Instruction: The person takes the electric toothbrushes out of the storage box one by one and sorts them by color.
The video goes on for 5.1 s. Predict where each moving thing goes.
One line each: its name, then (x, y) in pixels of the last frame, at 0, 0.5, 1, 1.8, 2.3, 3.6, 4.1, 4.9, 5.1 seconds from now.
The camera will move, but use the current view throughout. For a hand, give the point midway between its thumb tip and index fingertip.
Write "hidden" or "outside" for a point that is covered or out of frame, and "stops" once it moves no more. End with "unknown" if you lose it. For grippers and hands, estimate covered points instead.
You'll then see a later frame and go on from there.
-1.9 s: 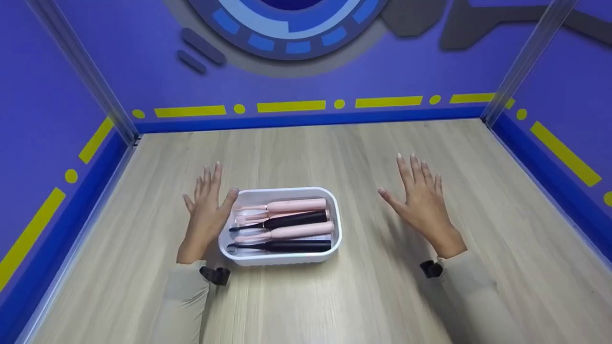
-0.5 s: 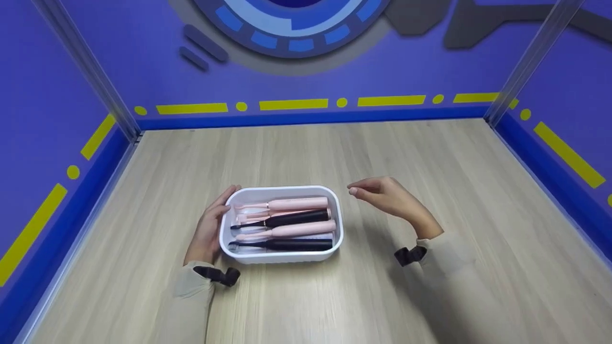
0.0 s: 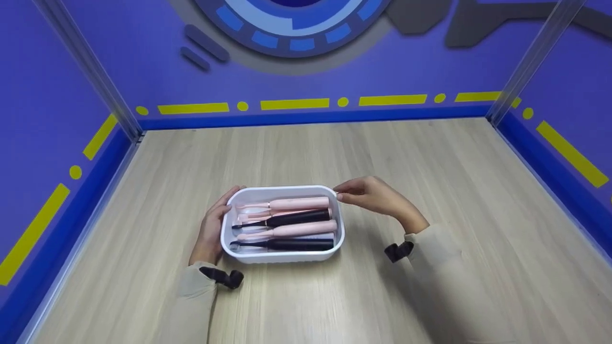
black electric toothbrush with gold ring: (286, 220) (286, 220) (286, 220) (286, 220) (286, 220) (289, 219) (290, 218) (288, 208) (289, 206)
right hand: (339, 198) (328, 204) (317, 208) (299, 214) (300, 220) (304, 224) (306, 220) (304, 215) (303, 213)

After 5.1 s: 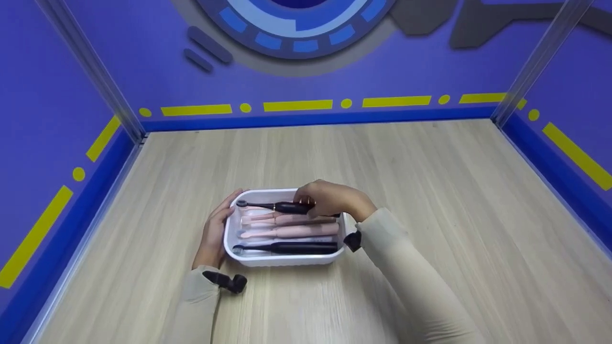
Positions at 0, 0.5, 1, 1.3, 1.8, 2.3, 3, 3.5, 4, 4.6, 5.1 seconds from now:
black electric toothbrush with gold ring: (292, 208) (294, 198) (301, 187) (309, 175) (325, 161) (339, 158) (361, 153) (365, 158) stops
right hand: (306, 215) (310, 206) (315, 196) (321, 187) (333, 173) (346, 169) (365, 167) (368, 169) stops

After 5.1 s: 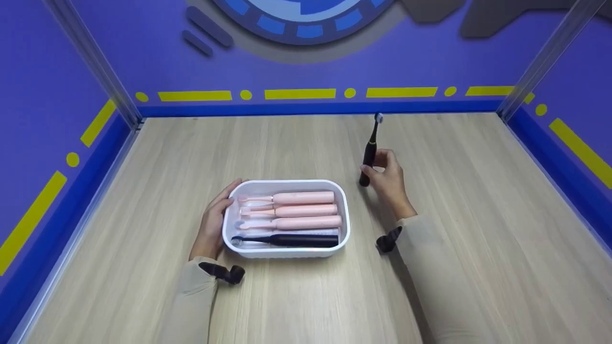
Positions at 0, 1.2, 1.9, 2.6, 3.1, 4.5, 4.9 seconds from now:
right hand: (371, 165) (373, 168) (371, 169) (375, 167) (379, 170) (350, 178) (337, 182)

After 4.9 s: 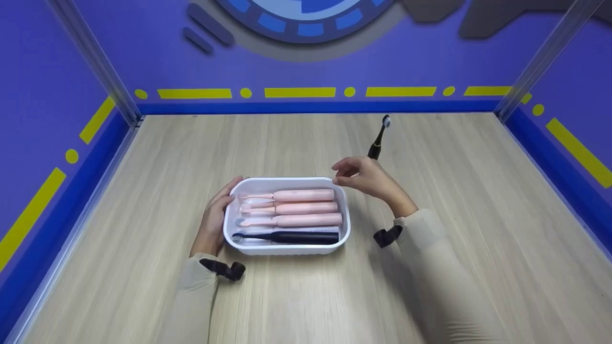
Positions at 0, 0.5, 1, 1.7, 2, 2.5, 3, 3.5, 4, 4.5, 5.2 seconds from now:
right hand: (338, 180) (328, 182) (321, 185) (310, 190) (308, 191) (304, 194) (314, 198) (316, 200) (310, 202) stops

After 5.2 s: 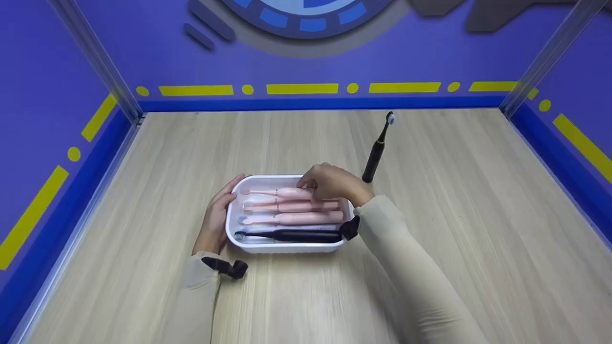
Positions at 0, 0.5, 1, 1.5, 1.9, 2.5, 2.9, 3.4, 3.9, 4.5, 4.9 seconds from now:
pink electric toothbrush: (293, 193) (294, 186) (297, 178) (307, 156) (323, 145) (355, 126) (383, 115) (416, 108) (433, 114) (437, 127) (435, 133)
right hand: (313, 195) (313, 190) (315, 185) (323, 169) (336, 159) (363, 146) (387, 136) (413, 129) (428, 133) (433, 142) (431, 147)

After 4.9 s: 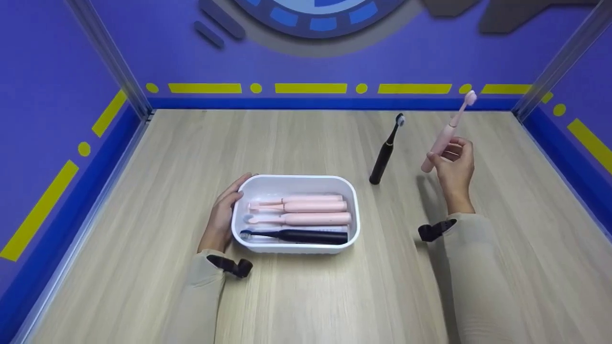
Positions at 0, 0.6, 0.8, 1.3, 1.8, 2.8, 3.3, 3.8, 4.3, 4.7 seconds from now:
pink electric toothbrush: (446, 136) (440, 145) stops
right hand: (441, 150) (437, 157) (436, 159) (435, 161) (435, 161) (437, 161) (440, 157) (445, 155) (446, 156) (438, 153)

